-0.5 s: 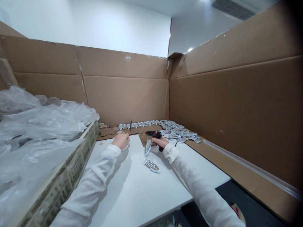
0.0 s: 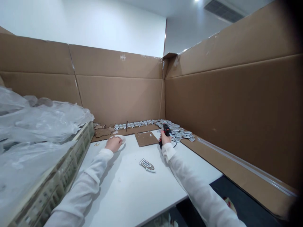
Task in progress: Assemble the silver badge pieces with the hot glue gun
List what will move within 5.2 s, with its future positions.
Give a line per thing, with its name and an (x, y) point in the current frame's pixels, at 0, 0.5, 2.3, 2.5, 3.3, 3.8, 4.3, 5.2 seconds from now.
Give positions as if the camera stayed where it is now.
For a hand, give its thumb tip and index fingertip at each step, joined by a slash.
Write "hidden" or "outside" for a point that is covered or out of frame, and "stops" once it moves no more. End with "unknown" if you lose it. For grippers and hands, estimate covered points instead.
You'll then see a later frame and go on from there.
black hot glue gun: (161, 137) (143, 153) (143, 142) (144, 142) (150, 138) (148, 139) stops
silver shield badge: (147, 165) (147, 165) (136, 153) (136, 152) (143, 148) (141, 151) (140, 148) (142, 152)
left hand: (121, 141)/(122, 143) (121, 142)/(123, 143) (116, 139)/(117, 136) (117, 140)/(118, 138) (139, 146)/(141, 149) (140, 147)/(142, 148) (140, 149)/(141, 145) (143, 151)/(140, 152)

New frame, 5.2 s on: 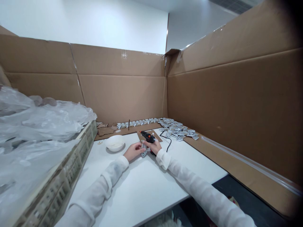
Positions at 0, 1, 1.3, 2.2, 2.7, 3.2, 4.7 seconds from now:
silver shield badge: (144, 150) (137, 146) (137, 147) (138, 146) (135, 142) (134, 141) (136, 143)
left hand: (146, 149)/(142, 150) (137, 139)/(136, 142) (138, 140)/(136, 142) (138, 140)/(136, 143) (137, 140)/(134, 142) (136, 140)/(135, 141) (138, 143)/(136, 143)
right hand: (143, 141)/(147, 141) (144, 139)/(146, 147) (144, 139)/(147, 147) (144, 139)/(146, 146) (147, 136)/(149, 139) (147, 135)/(148, 146) (147, 135)/(149, 148)

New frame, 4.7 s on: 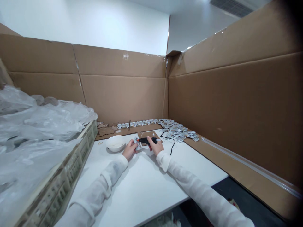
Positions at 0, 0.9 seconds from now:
black hot glue gun: (148, 141) (141, 149)
silver shield badge: (137, 144) (131, 133)
left hand: (139, 143)/(136, 144) (131, 135)/(132, 134)
right hand: (148, 136)/(150, 148) (147, 154)/(143, 148)

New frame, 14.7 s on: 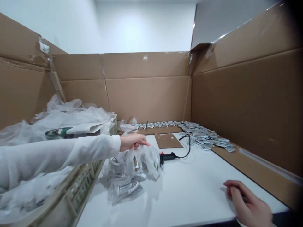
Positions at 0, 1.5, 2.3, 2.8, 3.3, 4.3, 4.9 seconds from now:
black hot glue gun: (168, 157) (169, 134) (171, 132) (172, 131) (166, 135) (160, 142) (162, 141)
small clear plastic bag: (151, 161) (164, 162) (158, 149) (160, 146) (136, 97) hidden hidden
silver shield badge: hidden hidden hidden hidden (162, 157) (160, 153) (159, 151)
silver shield badge: hidden hidden hidden (165, 155) (171, 166) stops
left hand: (147, 140)/(148, 146) (158, 154)/(158, 151) (158, 134)/(159, 135) (157, 132)/(156, 133) (120, 102)/(123, 107) (167, 157)/(167, 166) (163, 156)/(156, 151)

